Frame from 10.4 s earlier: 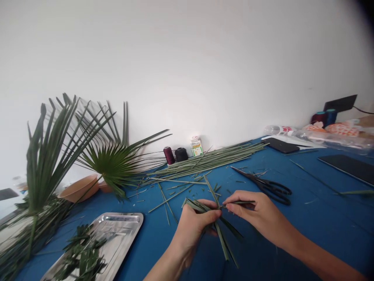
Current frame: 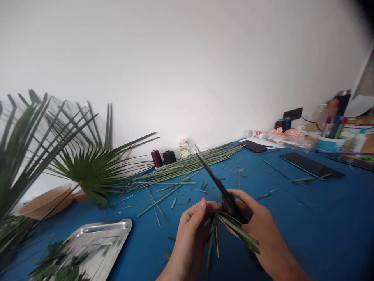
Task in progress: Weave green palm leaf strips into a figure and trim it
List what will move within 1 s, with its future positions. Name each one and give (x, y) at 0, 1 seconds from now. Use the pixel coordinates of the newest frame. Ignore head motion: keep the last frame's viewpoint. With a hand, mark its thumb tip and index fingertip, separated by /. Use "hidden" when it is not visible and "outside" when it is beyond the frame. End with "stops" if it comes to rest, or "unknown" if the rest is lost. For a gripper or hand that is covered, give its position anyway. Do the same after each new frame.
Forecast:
large black-handled scissors: (227, 197) (267, 170)
left hand: (206, 197)/(218, 208) (211, 213)/(223, 206)
right hand: (224, 218)/(220, 197) (237, 189)/(244, 173)

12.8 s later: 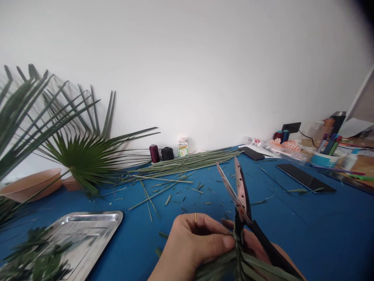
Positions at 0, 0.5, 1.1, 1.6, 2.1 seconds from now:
woven palm leaf figure: (238, 256) (233, 250) (222, 239) (214, 207) (204, 192)
large black-handled scissors: hidden hidden (246, 207) (227, 187) (222, 181)
left hand: (238, 239)/(227, 238) (233, 233)/(217, 232) (222, 226)/(213, 223) (213, 202)/(217, 197) (202, 193)/(188, 177)

